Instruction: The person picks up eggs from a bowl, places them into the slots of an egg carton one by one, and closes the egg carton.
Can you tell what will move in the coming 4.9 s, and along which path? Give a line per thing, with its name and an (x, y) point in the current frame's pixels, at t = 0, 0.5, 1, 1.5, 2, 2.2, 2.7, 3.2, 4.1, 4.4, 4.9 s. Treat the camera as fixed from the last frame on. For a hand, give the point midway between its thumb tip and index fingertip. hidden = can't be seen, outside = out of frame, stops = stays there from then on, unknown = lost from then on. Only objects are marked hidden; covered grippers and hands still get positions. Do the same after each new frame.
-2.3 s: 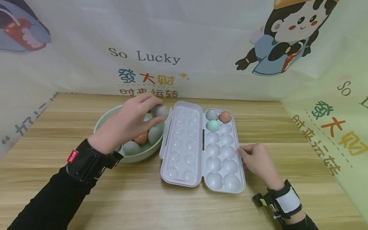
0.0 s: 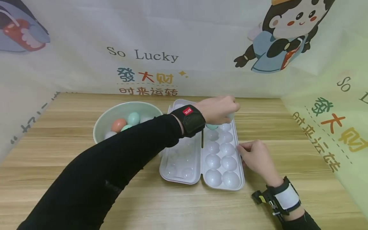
gray egg: (229, 116) (228, 119) (226, 121) (226, 124) stops
left hand: (224, 118) (222, 121) (222, 122) (221, 124) (220, 125) (220, 124) (221, 124) (221, 123) (206, 119) (200, 118) (170, 116)

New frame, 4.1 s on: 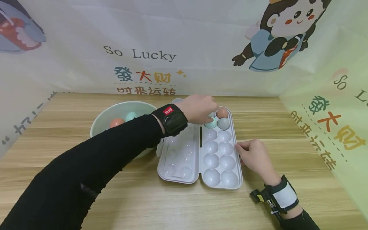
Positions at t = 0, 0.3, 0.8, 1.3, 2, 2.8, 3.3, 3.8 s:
left hand: (205, 118) (198, 117) (168, 116) (140, 126) (133, 139) (133, 145) stops

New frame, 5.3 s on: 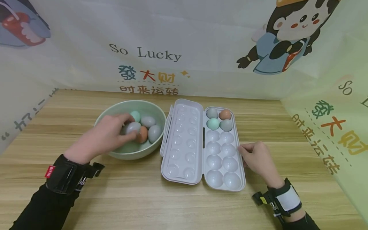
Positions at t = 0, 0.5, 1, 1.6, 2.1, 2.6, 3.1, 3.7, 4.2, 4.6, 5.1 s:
gray egg: (133, 130) (131, 122) (134, 120) (137, 119) (142, 121) (148, 120) (174, 117) (208, 120) (217, 122) (214, 124) (214, 127)
left hand: (136, 128) (136, 119) (138, 119) (141, 118) (144, 121) (150, 120) (176, 116) (206, 122) (216, 125) stops

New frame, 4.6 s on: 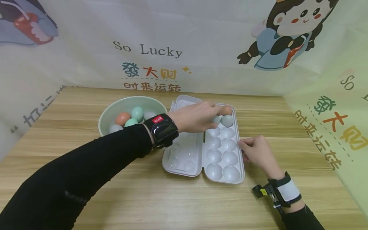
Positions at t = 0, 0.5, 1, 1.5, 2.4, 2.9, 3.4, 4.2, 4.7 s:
gray egg: (214, 119) (214, 123) (215, 125) (215, 129) stops
left hand: (215, 119) (214, 121) (214, 124) (211, 128) (212, 129) (212, 129) (211, 127) (187, 115) (144, 116)

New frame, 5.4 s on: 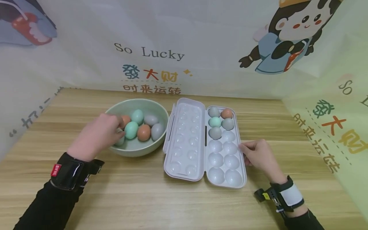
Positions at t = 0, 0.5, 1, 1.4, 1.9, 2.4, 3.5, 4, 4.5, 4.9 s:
gray egg: (118, 138) (120, 137) (120, 137) (122, 135) (123, 135) (124, 134) (125, 134) (125, 133) stops

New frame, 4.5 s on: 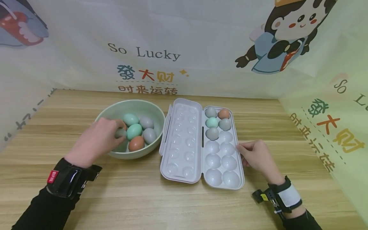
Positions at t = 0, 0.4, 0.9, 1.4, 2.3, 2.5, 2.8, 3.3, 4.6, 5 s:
gray egg: (120, 134) (120, 133) (121, 131) (125, 128) (135, 123) (137, 123) (141, 123) (147, 124) (176, 123) (188, 123)
left hand: (124, 135) (124, 135) (125, 131) (129, 127) (138, 124) (140, 124) (143, 125) (149, 125) (175, 128) (183, 129)

